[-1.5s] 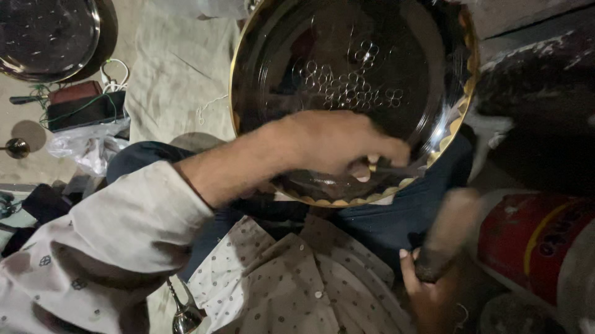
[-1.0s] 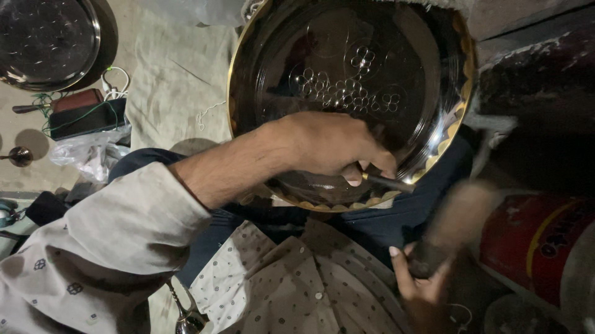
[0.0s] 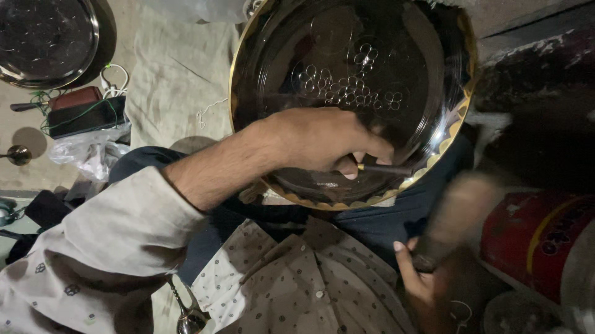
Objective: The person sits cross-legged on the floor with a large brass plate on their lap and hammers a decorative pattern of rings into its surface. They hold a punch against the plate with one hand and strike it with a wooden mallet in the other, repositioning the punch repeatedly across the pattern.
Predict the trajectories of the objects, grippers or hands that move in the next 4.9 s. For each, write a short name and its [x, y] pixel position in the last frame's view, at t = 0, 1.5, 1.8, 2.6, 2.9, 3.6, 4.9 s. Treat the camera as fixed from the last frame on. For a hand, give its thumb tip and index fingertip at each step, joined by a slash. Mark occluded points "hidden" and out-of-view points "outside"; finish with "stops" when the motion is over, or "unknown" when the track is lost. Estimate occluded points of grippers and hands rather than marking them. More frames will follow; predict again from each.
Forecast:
metal punch: [379, 169] [323, 134] [319, 136] [370, 143] [376, 161] [374, 194] [299, 118]
wooden mallet: [454, 222] [425, 119] [433, 107] [494, 168] [494, 198] [447, 261] [433, 143]
left hand: [355, 176]/[392, 162] [332, 146]/[323, 126] [332, 147]/[318, 128] [360, 158]/[378, 131] [361, 175]/[394, 153] [359, 189]/[379, 196] [320, 132]/[292, 104]
right hand: [399, 251]/[402, 246] [469, 150]/[500, 104] [470, 148]/[502, 99] [456, 204]/[479, 183] [433, 232]/[451, 229] [397, 258]/[417, 254] [427, 171]/[448, 134]

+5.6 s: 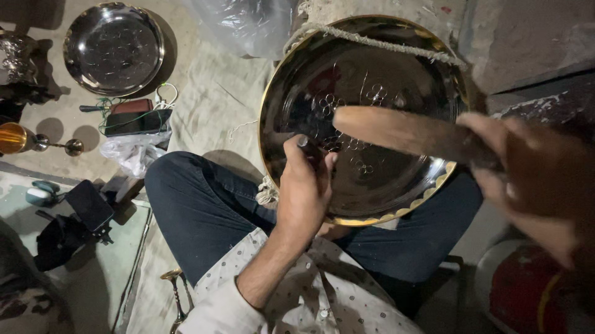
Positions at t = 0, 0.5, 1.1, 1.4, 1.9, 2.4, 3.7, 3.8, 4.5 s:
metal punch: [311, 151] [312, 154] [312, 156] [316, 161] [327, 147] [342, 149] [380, 177] [383, 177] [374, 157]
wooden mallet: [416, 135] [416, 105] [384, 111] [386, 125] [421, 85] [456, 131] [505, 204] [497, 205] [559, 218]
left hand: [332, 155]/[303, 139] [335, 158]/[303, 141] [335, 161]/[304, 147] [338, 160]/[312, 143] [346, 158]/[329, 136] [354, 166]/[349, 134] [365, 188]/[395, 165] [359, 186]/[393, 164] [369, 180]/[378, 144]
right hand: [477, 171]/[470, 129] [507, 110]/[477, 73] [477, 115]/[439, 71] [494, 131]/[447, 90] [490, 133]/[472, 95] [496, 161]/[489, 144] [470, 238]/[497, 201] [465, 232]/[500, 208] [484, 220]/[510, 205]

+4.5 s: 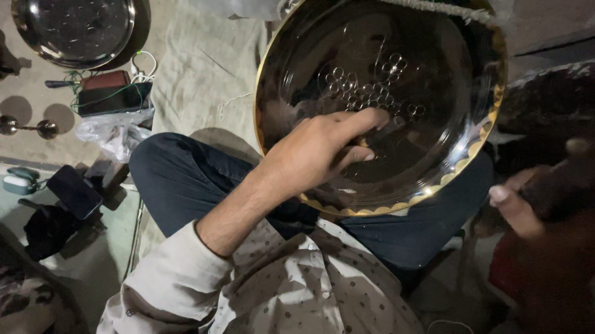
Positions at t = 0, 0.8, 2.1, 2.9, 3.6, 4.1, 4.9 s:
metal punch: [379, 132] [386, 140] [399, 164] [396, 144] [379, 134] [345, 120] [321, 133]
wooden mallet: [560, 186] [525, 184] [439, 216] [520, 194] [454, 161] [475, 150] [399, 90]
left hand: [373, 156]/[383, 117] [375, 165]/[406, 131] [370, 173]/[406, 161] [374, 161]/[401, 135] [368, 153]/[383, 125] [362, 135]/[356, 100] [339, 144]/[320, 115]
right hand: [484, 189]/[511, 174] [453, 238]/[478, 224] [406, 250]/[446, 226] [446, 223]/[465, 214] [464, 211]/[482, 168] [469, 202]/[494, 152] [477, 124]/[473, 128]

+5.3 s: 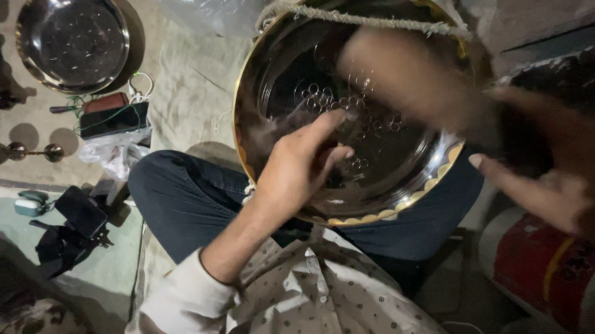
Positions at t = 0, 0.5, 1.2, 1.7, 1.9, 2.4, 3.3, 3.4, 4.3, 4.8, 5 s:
metal punch: [338, 133] [383, 154] [385, 170] [384, 181] [384, 171] [317, 133] [327, 129] [334, 133] [390, 163] [326, 133] [326, 125]
wooden mallet: [442, 97] [464, 175] [433, 223] [439, 224] [456, 219] [409, 144] [443, 91] [458, 86] [449, 207] [454, 174] [427, 147]
left hand: [347, 152]/[343, 114] [368, 168]/[396, 141] [358, 184]/[396, 164] [360, 188]/[396, 177] [360, 181]/[393, 163] [333, 148]/[316, 118] [341, 145]/[328, 111] [348, 152]/[342, 112] [371, 173]/[406, 149] [344, 152]/[329, 112] [339, 142]/[323, 108]
right hand: [485, 165]/[494, 118] [466, 223]/[493, 188] [401, 256]/[437, 233] [397, 253]/[448, 237] [410, 246]/[458, 230] [431, 184]/[445, 130] [490, 159]/[488, 120] [478, 157]/[495, 120] [436, 242]/[462, 218] [435, 216]/[461, 183] [438, 194]/[459, 156]

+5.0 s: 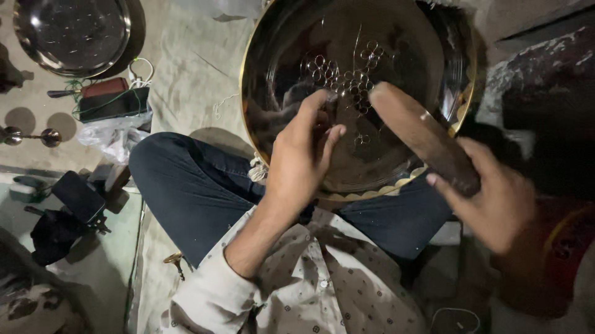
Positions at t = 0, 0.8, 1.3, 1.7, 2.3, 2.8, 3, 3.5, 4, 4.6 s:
metal punch: [326, 111] [328, 115] [313, 129] [321, 131] [365, 128] [382, 156] [391, 165] [351, 123] [350, 126] [335, 132]
wooden mallet: [425, 137] [418, 73] [420, 43] [414, 53] [504, 101] [515, 184] [521, 203] [470, 181] [539, 126] [454, 65]
left hand: [339, 129]/[324, 94] [341, 129]/[325, 99] [335, 136]/[308, 119] [340, 142]/[321, 121] [360, 152]/[376, 115] [367, 164]/[403, 144] [366, 164]/[409, 154] [366, 146]/[365, 105] [356, 148]/[356, 112] [347, 148]/[338, 118]
right hand: [434, 184]/[456, 145] [474, 101]/[464, 48] [462, 94]/[453, 38] [461, 106]/[453, 56] [489, 175]/[512, 144] [456, 211]/[484, 196] [450, 222]/[463, 226] [429, 223]/[465, 192] [479, 179]/[497, 166] [475, 145]/[445, 115]

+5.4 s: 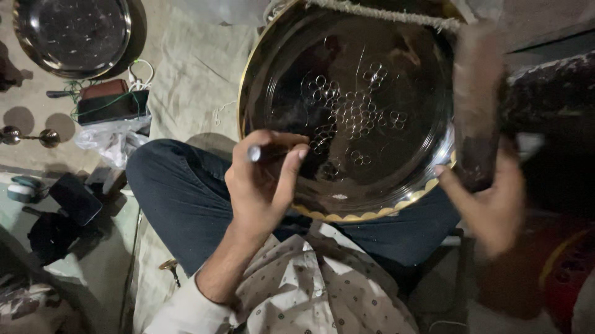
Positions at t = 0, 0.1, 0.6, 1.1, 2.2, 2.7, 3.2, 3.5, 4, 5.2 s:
metal punch: [270, 152] [267, 148] [290, 113] [292, 122] [333, 160] [356, 155] [333, 152] [334, 152] [377, 150] [342, 142]
wooden mallet: [478, 109] [484, 118] [433, 156] [449, 159] [455, 160] [529, 133] [436, 132] [460, 89] [477, 163] [442, 127]
left hand: [298, 151]/[270, 131] [294, 143]/[271, 126] [317, 130]/[292, 95] [314, 138]/[292, 107] [353, 169]/[348, 133] [358, 170]/[369, 138] [346, 164]/[337, 139] [347, 163]/[335, 140] [370, 165]/[386, 140] [353, 153]/[350, 125]
right hand: [441, 172]/[463, 149] [434, 176]/[465, 149] [400, 208]/[421, 181] [405, 205]/[428, 187] [413, 218]/[434, 198] [476, 194]/[511, 167] [492, 159]/[489, 120] [502, 132]/[498, 93] [476, 211]/[494, 177] [482, 159]/[496, 115]

